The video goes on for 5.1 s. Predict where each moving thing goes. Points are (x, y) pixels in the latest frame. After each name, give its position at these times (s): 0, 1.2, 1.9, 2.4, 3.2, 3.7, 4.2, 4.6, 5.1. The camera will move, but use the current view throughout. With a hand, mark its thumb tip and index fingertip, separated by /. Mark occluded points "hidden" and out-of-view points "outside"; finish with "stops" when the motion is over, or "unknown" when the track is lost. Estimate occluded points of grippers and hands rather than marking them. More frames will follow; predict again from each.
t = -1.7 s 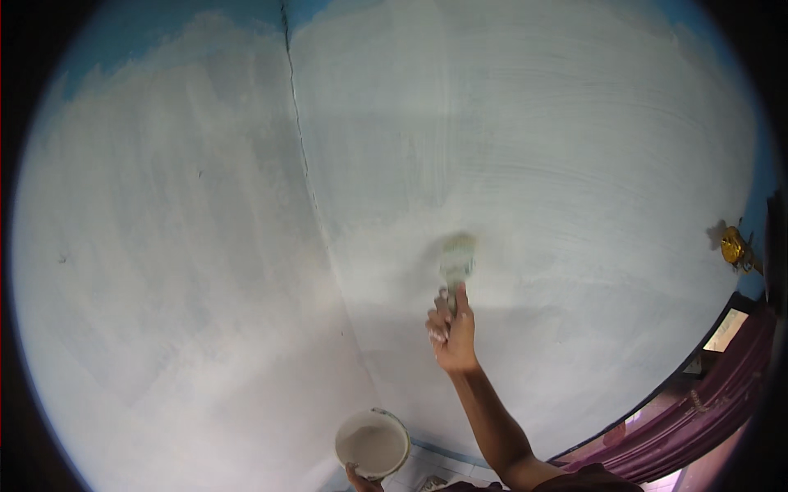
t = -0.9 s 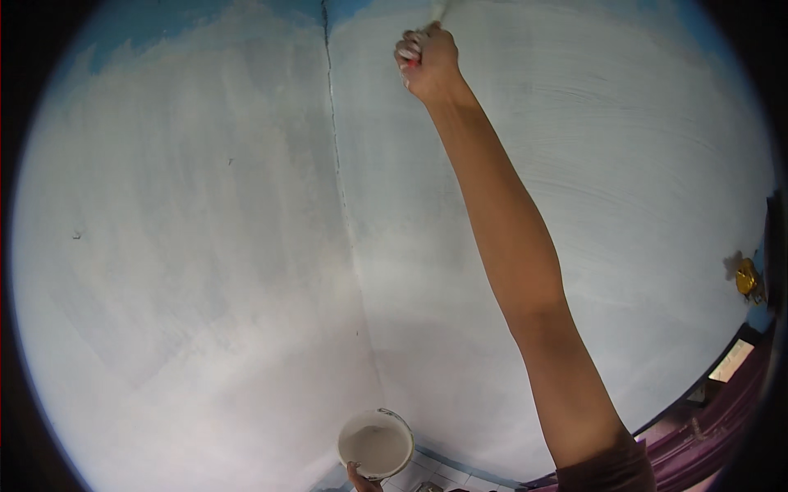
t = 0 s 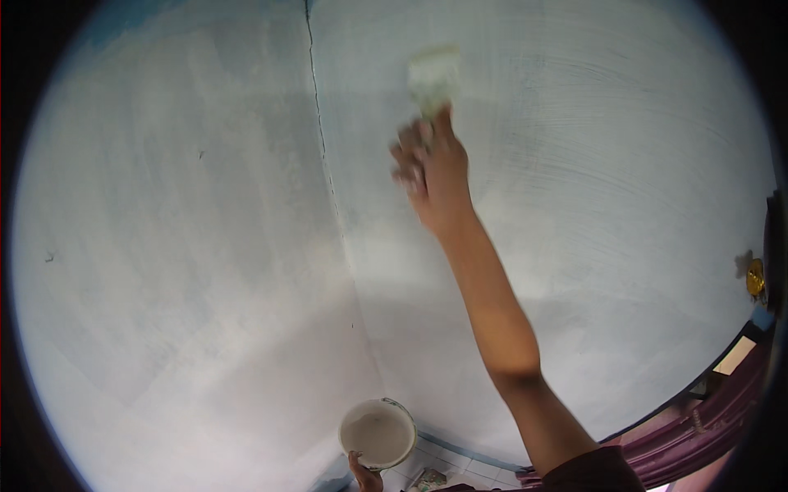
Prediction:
wide paintbrush: (432, 89) outside (506, 138) (449, 147) outside (527, 105) (473, 95) outside (481, 203)
small white paint bucket: (377, 433) (370, 429) (392, 436) (383, 436) (401, 426) (393, 429) (375, 434) (376, 432) (381, 440)
left hand: (360, 453)/(356, 443) (356, 446)/(358, 434) (363, 443)/(370, 433) (363, 434)/(370, 424) (370, 425)/(378, 416) (369, 425)/(378, 416) (361, 430)/(371, 420) (358, 436)/(368, 426) (355, 452)/(364, 442)
right hand: (453, 106)/(428, 137) outside/(490, 10) (518, 157)/(496, 173) (459, 165)/(447, 186) outside (539, 127)/(524, 135) (486, 113)/(465, 144) outside/(468, 5) (491, 226)/(474, 246)

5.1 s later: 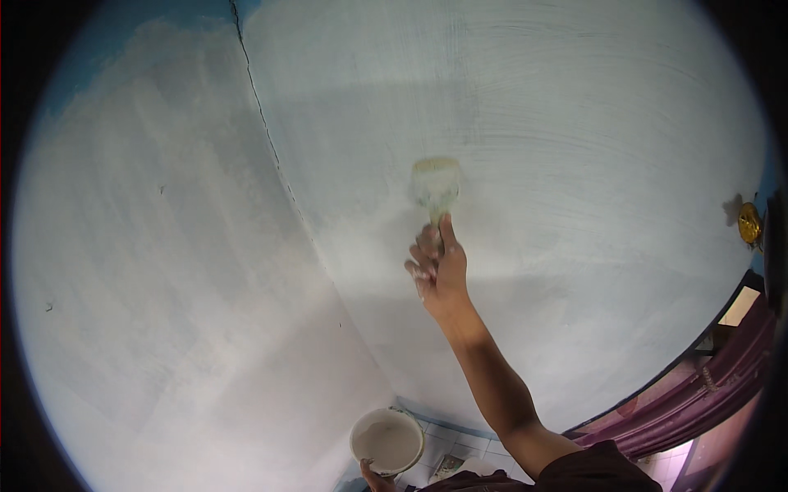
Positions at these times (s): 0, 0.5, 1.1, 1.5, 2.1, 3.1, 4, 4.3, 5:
wide paintbrush: (436, 192) (357, 31) (380, 38) (421, 216) hidden (457, 335) (425, 428) (433, 433) (430, 433)
small white paint bucket: (387, 442) (382, 442) (388, 445) (385, 450) (379, 445) (403, 432) (437, 430) (434, 433) (430, 434)
left hand: (363, 457)/(371, 446) (362, 460)/(370, 447) (367, 467)/(374, 454) (370, 471)/(374, 457) (371, 460)/(369, 451) (379, 453)/(384, 445) (415, 450)/(410, 440) (421, 456)/(413, 447) (409, 455)/(406, 444)
right hand: (450, 213)/(434, 237) (363, 46)/(342, 80) (391, 49)/(377, 70) (435, 230)/(423, 255) outside (464, 348)/(459, 367) (435, 434)/(442, 431) (469, 406)/(471, 394) (460, 433)/(452, 417)

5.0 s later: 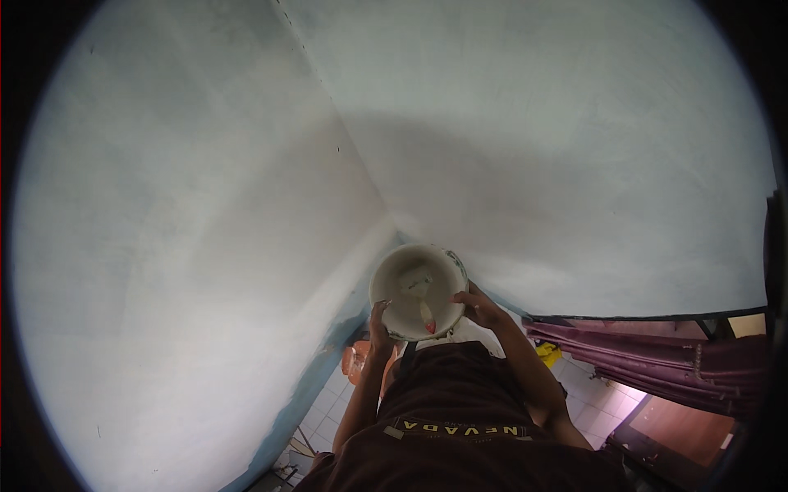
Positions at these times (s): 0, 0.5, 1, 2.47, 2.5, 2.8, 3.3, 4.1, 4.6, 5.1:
wide paintbrush: (419, 290) (427, 260) (436, 249) (462, 265) (465, 263) (459, 258) hidden hidden (479, 51) hidden
small white paint bucket: (419, 292) (424, 266) (436, 262) (451, 273) (454, 272) (472, 267) (473, 252) (466, 256) (468, 247) (467, 246)
left hand: (393, 314)/(391, 300) (435, 290)/(414, 265) (437, 277)/(427, 248) (455, 278)/(459, 276) (455, 279)/(459, 277) (442, 283)/(440, 277) unknown
right hand: (451, 298)/(445, 274) (456, 285)/(456, 248) (465, 280)/(466, 251) (483, 293)/(483, 261) (485, 292)/(484, 261) (497, 286)/(494, 262) (502, 279)/(502, 247) (494, 282)/(496, 254) (502, 270)/(494, 253) (492, 268)/(488, 254)

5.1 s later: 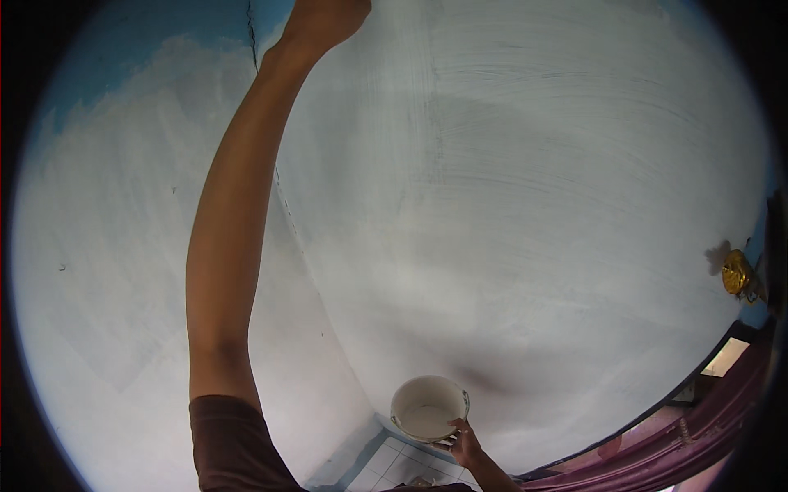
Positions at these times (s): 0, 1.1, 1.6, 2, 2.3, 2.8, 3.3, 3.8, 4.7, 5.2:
wide paintbrush: hidden (426, 251) (390, 176) (411, 275) (355, 161) (373, 183) (389, 202) (370, 161) (376, 209) (336, 105)
left hand: outside (425, 292)/(422, 252) (382, 212)/(380, 181) (407, 309)/(405, 280) (348, 205)/(346, 187) (365, 10)/(362, 3) (388, 249)/(386, 207) (355, 207)/(355, 174) (375, 249)/(372, 215) (332, 150)/(329, 120)

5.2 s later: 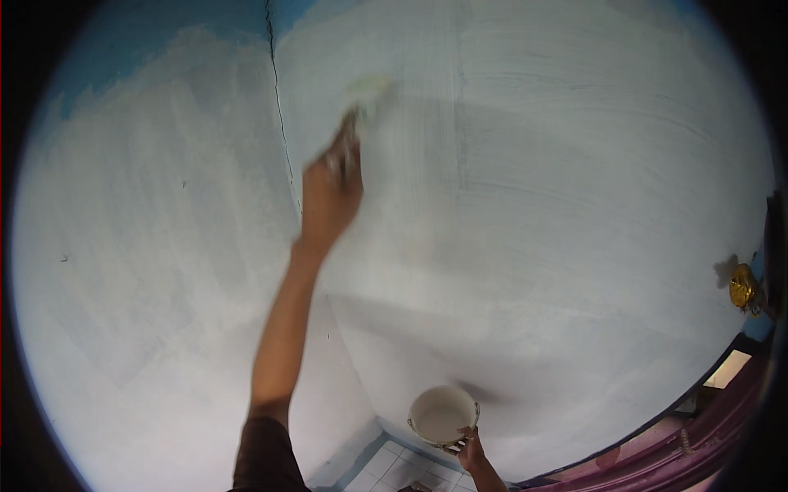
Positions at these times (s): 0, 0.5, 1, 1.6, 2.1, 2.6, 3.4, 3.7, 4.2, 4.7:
wide paintbrush: (363, 105) (415, 25) (438, 260) outside (455, 140) (422, 218) (439, 85) (463, 233) (422, 122) (407, 18)
left hand: (357, 150)/(355, 119) (406, 58)/(409, 33) (432, 299)/(434, 262) outside (444, 191)/(450, 141) (416, 257)/(416, 228) (441, 129)/(437, 93) (458, 273)/(458, 238) (415, 171)/(409, 153) (397, 31)/(396, 10)

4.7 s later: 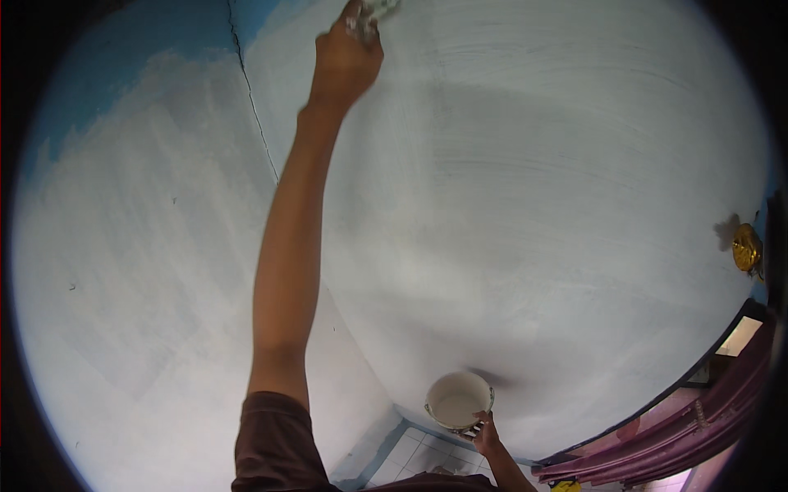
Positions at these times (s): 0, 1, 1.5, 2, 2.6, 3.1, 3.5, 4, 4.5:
wide paintbrush: (376, 11) (327, 65) (341, 22) (416, 266) outside (354, 105) (404, 282) (311, 5) (367, 87)
left hand: (368, 25)/(364, 4) (337, 96)/(313, 73) (338, 38)/(338, 31) (412, 294)/(412, 281) (325, 4)/outside (353, 131)/(348, 122) (398, 301)/(395, 292) (317, 7)/outside (371, 120)/(362, 105)

